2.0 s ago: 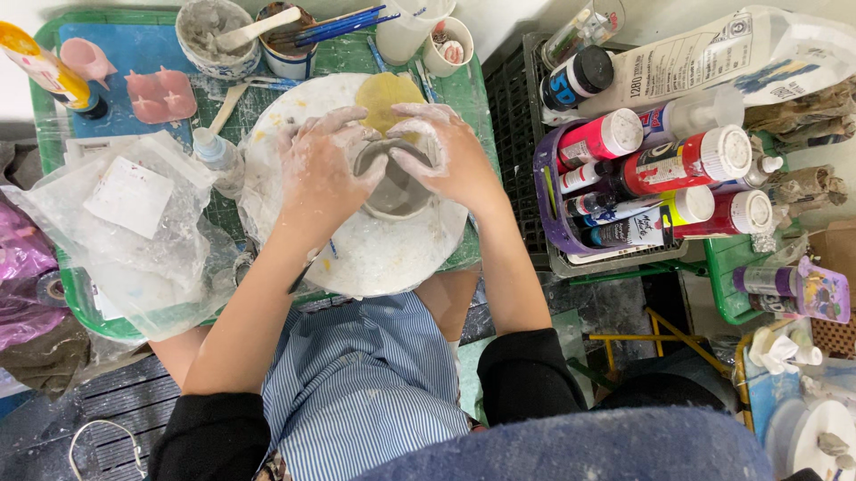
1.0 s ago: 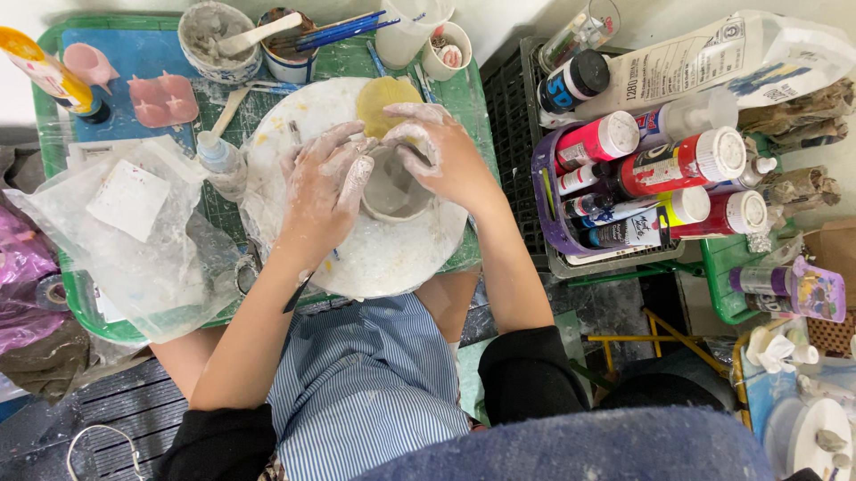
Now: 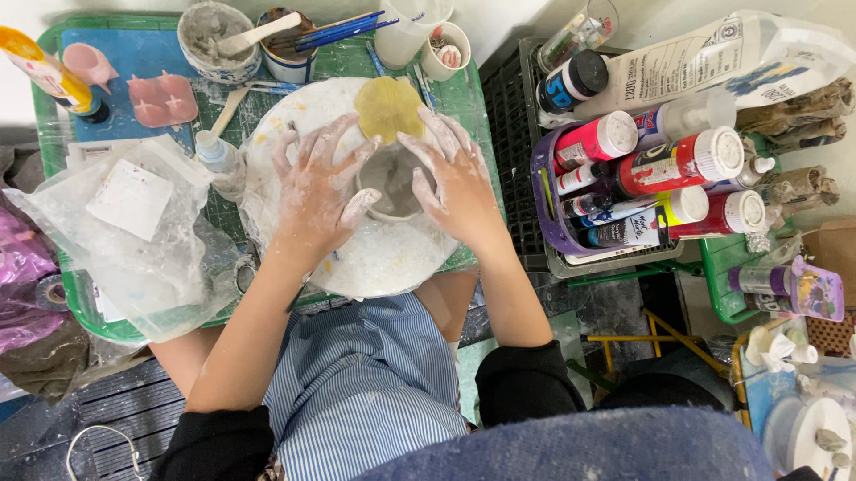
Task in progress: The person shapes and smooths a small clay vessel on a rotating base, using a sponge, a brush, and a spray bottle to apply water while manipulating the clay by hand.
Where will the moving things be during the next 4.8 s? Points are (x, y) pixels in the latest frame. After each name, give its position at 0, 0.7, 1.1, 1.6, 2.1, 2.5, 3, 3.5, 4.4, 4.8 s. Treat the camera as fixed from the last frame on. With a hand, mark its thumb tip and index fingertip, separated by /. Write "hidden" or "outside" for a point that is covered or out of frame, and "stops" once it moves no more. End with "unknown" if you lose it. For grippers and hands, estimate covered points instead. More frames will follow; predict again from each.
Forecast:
left hand: (379, 197)/(375, 142) (344, 221)/(329, 161) (335, 228)/(328, 162) (340, 228)/(330, 164) (339, 228)/(330, 163) (341, 230)/(330, 167) (342, 228)/(331, 167) (346, 229)/(332, 168) (310, 260)/(283, 223) (277, 266)/(265, 244)
right hand: (419, 176)/(406, 133) (389, 159)/(393, 133) (383, 167)/(376, 132) (397, 155)/(399, 136) (398, 161)/(395, 133) (382, 164)/(377, 117) (393, 170)/(389, 123) (424, 150)/(434, 76) (448, 182)/(444, 170) (443, 151)/(443, 137)

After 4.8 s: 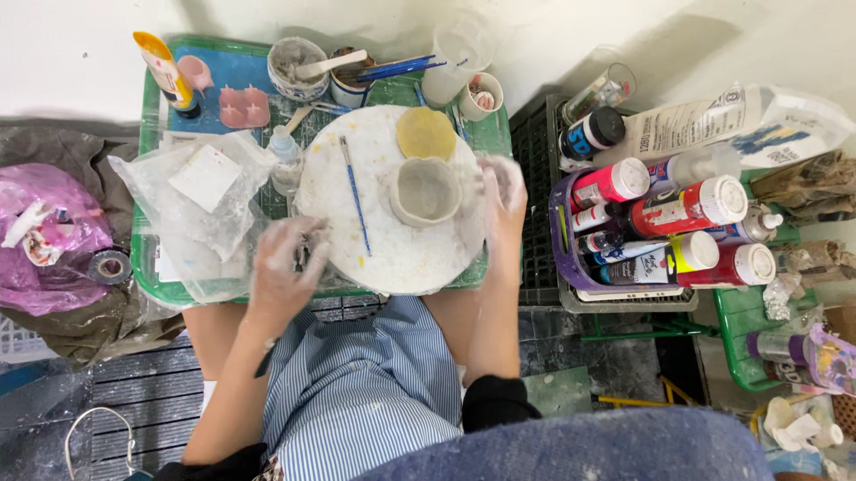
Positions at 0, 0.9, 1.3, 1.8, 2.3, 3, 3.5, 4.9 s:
round yellow sponge: (425, 135) (455, 161) (455, 171) (526, 52) (460, 43) (471, 37) hidden hidden
left hand: (326, 246)/(320, 224) (437, 159)/(435, 150) (429, 165)/(445, 168) (388, 144)/(396, 124) (388, 168)/(397, 144) (386, 173)/(394, 150) stops
right hand: (483, 170)/(484, 158) (474, 165)/(476, 147) (463, 175)/(466, 142) (516, 61)/(545, 19) (469, 52)/(469, 30) (480, 44)/(470, 19) (465, 30)/(461, 27) (452, 1)/(464, 25)

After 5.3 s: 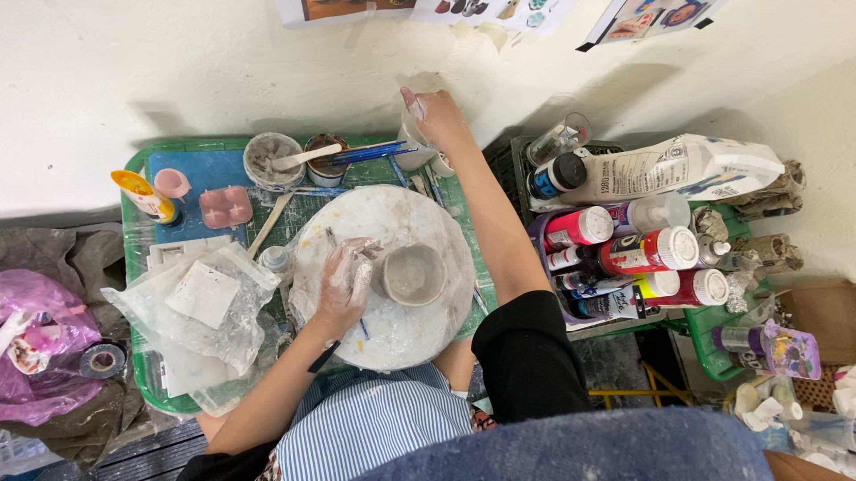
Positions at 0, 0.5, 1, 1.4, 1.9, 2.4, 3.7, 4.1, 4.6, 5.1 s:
round yellow sponge: hidden hidden hidden (459, 113) (439, 251) (398, 265) (423, 261) (420, 280) (413, 251) (414, 253)
left hand: (366, 266)/(374, 247) (366, 266)/(374, 247) (367, 267)/(374, 249) (367, 267)/(373, 248) (368, 247)/(376, 227) (379, 214)/(427, 237) (381, 228)/(414, 230) (380, 229)/(420, 233) (384, 227)/(421, 235) (387, 228)/(415, 229)
right hand: (402, 90)/(420, 118) (403, 91)/(419, 117) (400, 95)/(420, 113) (471, 103)/(449, 85) (443, 257)/(422, 237) (413, 283)/(405, 276) (428, 282)/(431, 257) (436, 284)/(428, 255) (423, 260)/(426, 219) (428, 269)/(423, 216)

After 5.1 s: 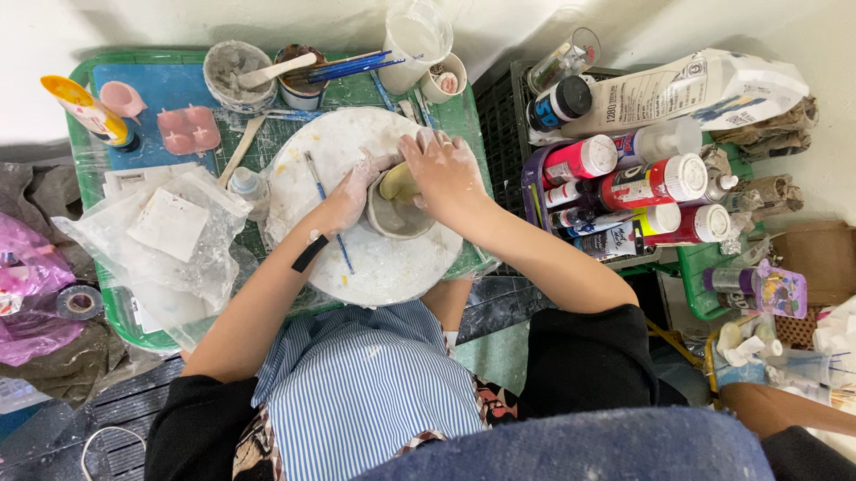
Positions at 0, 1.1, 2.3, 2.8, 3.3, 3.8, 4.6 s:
round yellow sponge: (397, 183) hidden (446, 161) (459, 152) (433, 166) stops
left hand: (366, 153)/(400, 158) (351, 152)/(397, 164) (349, 149)/(397, 162) (369, 150)/(408, 160) (400, 167)/(401, 164) (391, 165)/(389, 158) (394, 189)/(393, 176)
right hand: (413, 201)/(407, 140) (386, 178)/(375, 159) (423, 172)/(450, 136) (458, 138)/(472, 129) (443, 182)/(445, 162) (413, 192)/(417, 172) (412, 188)/(413, 176)

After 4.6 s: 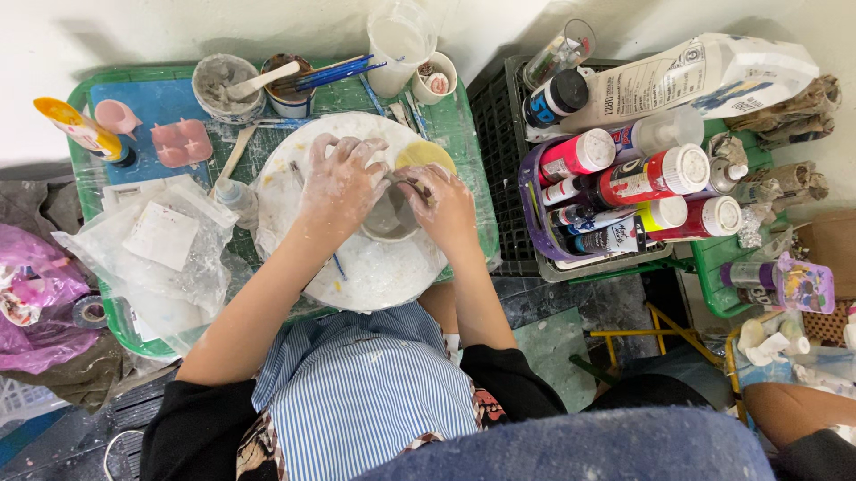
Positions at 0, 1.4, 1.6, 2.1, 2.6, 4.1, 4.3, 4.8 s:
left hand: (383, 186)/(381, 174) (381, 188)/(378, 180) (380, 186)/(378, 179) (382, 193)/(383, 171) (391, 185)/(395, 177) (385, 191)/(385, 160) (365, 208)/(352, 162) (388, 252)/(353, 165)
right hand: (400, 185)/(401, 172) (394, 188)/(400, 177) (396, 189)/(401, 177) (395, 190)/(405, 167) (409, 188)/(417, 180) (406, 186)/(413, 170) (398, 190)/(407, 168) (372, 178)/(372, 163)

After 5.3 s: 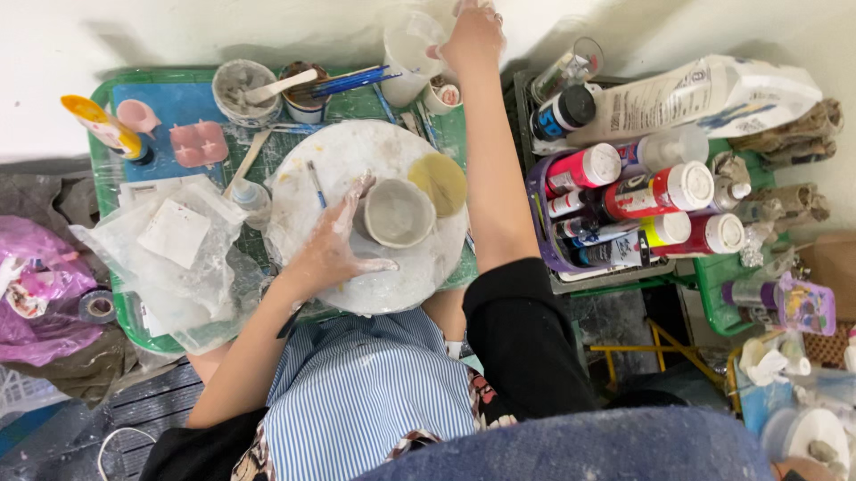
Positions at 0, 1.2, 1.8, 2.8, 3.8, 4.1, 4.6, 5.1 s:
left hand: (391, 268)/(359, 175) (393, 262)/(368, 171) (392, 264)/(376, 174) (388, 272)/(380, 171) stops
right hand: (430, 49)/(467, 3) (386, 193)/(370, 151) (414, 205)/(401, 142) (393, 261)/(400, 213) (389, 265)/(388, 213) (389, 240)/(392, 203) (388, 202)/(351, 106) (407, 230)/(369, 128)

